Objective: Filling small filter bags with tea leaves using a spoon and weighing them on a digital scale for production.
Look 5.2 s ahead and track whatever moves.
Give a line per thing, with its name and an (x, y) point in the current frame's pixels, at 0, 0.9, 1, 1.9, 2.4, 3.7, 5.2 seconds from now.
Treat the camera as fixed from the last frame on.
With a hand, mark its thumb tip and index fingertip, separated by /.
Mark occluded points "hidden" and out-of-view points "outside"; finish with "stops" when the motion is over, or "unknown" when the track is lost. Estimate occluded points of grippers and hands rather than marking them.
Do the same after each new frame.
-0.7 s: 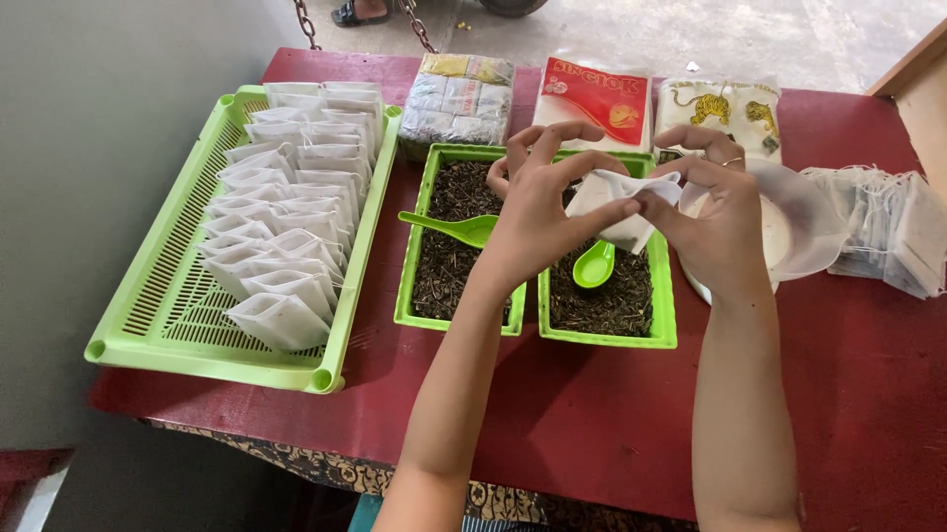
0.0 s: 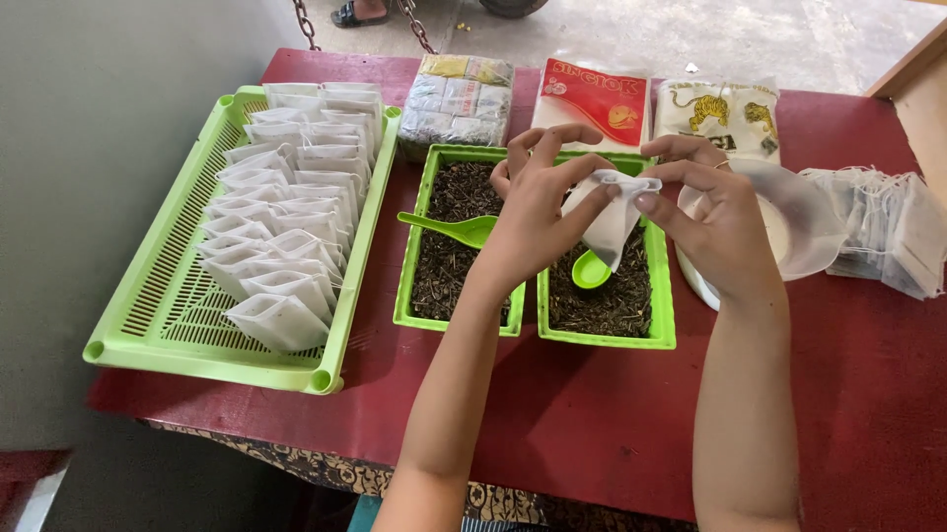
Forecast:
white filter bag: (613, 213) (619, 201) (611, 201) (604, 228) (608, 223) (610, 200) (586, 184)
left hand: (617, 189)/(614, 187) (607, 186)/(595, 185) (606, 188)/(600, 182) (613, 205)/(607, 196) (615, 210)/(609, 191) (639, 254)/(635, 168) (588, 223)/(570, 177)
right hand: (633, 196)/(635, 183) (649, 187)/(657, 179) (638, 195)/(645, 174) (617, 211)/(628, 191) (631, 199)/(639, 193) (644, 202)/(653, 186) (634, 207)/(635, 188)

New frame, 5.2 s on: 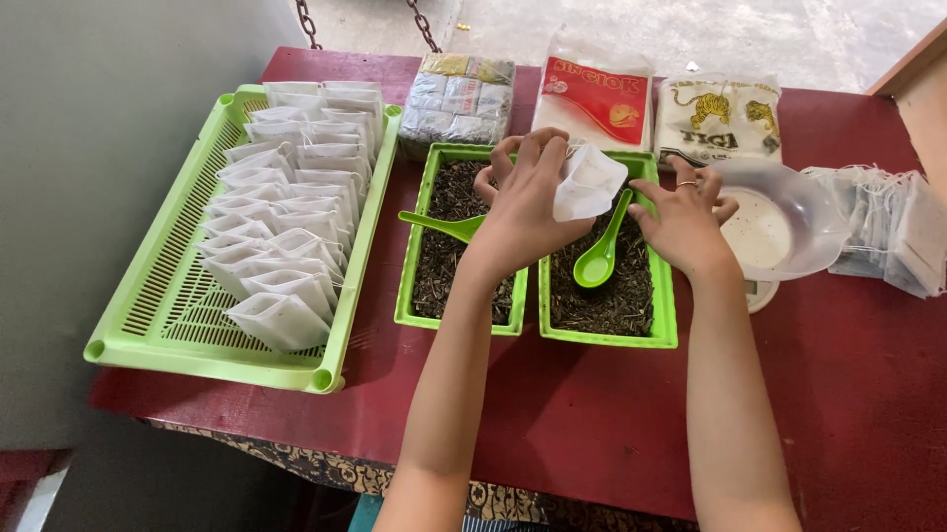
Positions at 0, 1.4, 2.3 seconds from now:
green plastic spoon: (598, 257) hidden (618, 249)
right hand: (635, 206)/(636, 187) (614, 210)/(614, 203) (639, 212)/(638, 220)

